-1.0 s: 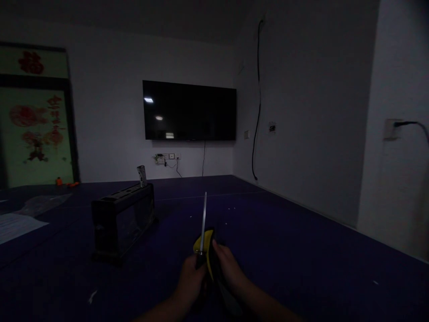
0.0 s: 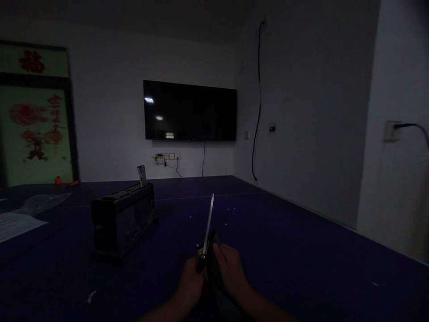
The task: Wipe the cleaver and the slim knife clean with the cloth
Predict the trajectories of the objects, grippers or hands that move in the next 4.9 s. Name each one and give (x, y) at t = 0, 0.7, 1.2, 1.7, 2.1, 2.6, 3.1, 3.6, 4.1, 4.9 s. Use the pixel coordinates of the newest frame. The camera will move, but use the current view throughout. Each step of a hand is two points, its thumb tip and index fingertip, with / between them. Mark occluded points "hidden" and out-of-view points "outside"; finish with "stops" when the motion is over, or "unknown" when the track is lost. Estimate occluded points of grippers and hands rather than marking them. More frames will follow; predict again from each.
slim knife with black handle: (206, 238) (204, 237) (206, 236) (209, 233) (205, 234) (207, 232) (208, 231) (208, 231) (214, 230) (211, 227)
left hand: (218, 264)/(217, 267) (213, 259)/(215, 268) (217, 262)/(215, 270) (217, 263)/(215, 270) (216, 263)/(215, 263) (208, 256)/(210, 254) (208, 258)/(202, 261) (202, 255)/(203, 259) (210, 256)/(204, 259) (213, 256)/(217, 258)
right hand: (213, 246)/(207, 260) (214, 249)/(208, 263) (214, 245)/(205, 261) (211, 247)/(207, 264) (209, 248)/(206, 262) (213, 245)/(207, 258) (213, 248)/(206, 259) (211, 248)/(204, 254) (213, 244)/(210, 254) (212, 246)/(206, 246)

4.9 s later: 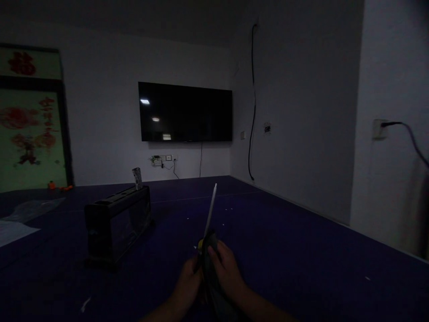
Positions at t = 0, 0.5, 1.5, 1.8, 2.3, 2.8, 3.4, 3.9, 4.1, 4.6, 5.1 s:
left hand: (209, 257)/(214, 259) (211, 260)/(215, 269) (211, 262)/(212, 273) (215, 268)/(215, 276) (208, 258)/(212, 271) (211, 259)/(214, 276) (215, 265)/(213, 280) (211, 261)/(212, 273) (212, 264)/(212, 273) (215, 265)/(214, 274) (215, 267)/(216, 273)
right hand: (209, 248)/(203, 247) (207, 251)/(198, 250) (207, 251)/(202, 259) (207, 251)/(203, 263) (208, 251)/(203, 262) (209, 248)/(202, 259) (207, 250)/(205, 264) stops

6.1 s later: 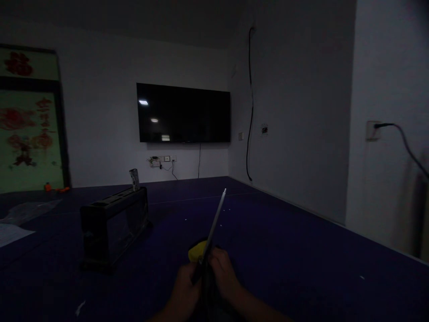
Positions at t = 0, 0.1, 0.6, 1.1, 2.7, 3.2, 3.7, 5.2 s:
slim knife with black handle: (210, 237) (209, 237) (201, 233) (185, 231) hidden hidden (78, 173) (122, 188)
yellow and grey cloth: (206, 272) (206, 272) (204, 273) (200, 277) (203, 291) (203, 290) (203, 291) (202, 284)
left hand: (211, 270)/(213, 279) (211, 270)/(212, 280) (206, 264)/(208, 271) (194, 259)/(196, 263) unknown
right hand: (210, 254)/(202, 259) (209, 255)/(202, 259) (204, 253)/(198, 266) (200, 262)/(197, 274) (195, 276)/(195, 281) stops

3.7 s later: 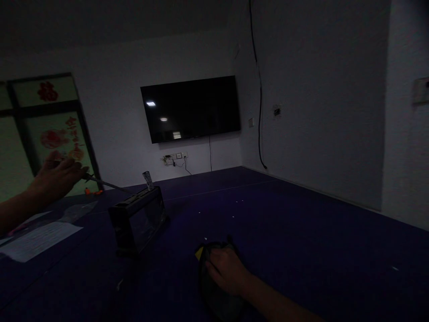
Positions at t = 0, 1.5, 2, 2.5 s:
slim knife with black handle: (101, 182) (138, 190) (138, 190) (155, 180)
yellow and grey cloth: (216, 276) (215, 270) (214, 271) (210, 266)
black knife block: (139, 221) (139, 221) (139, 220) (158, 212)
left hand: (73, 172)/(87, 173) (135, 190)/(128, 181) (132, 208)/(107, 208) (145, 201)/(125, 198)
right hand: (207, 265)/(210, 268) (208, 265)/(210, 269) (207, 265)/(210, 270) (210, 251)/(206, 241)

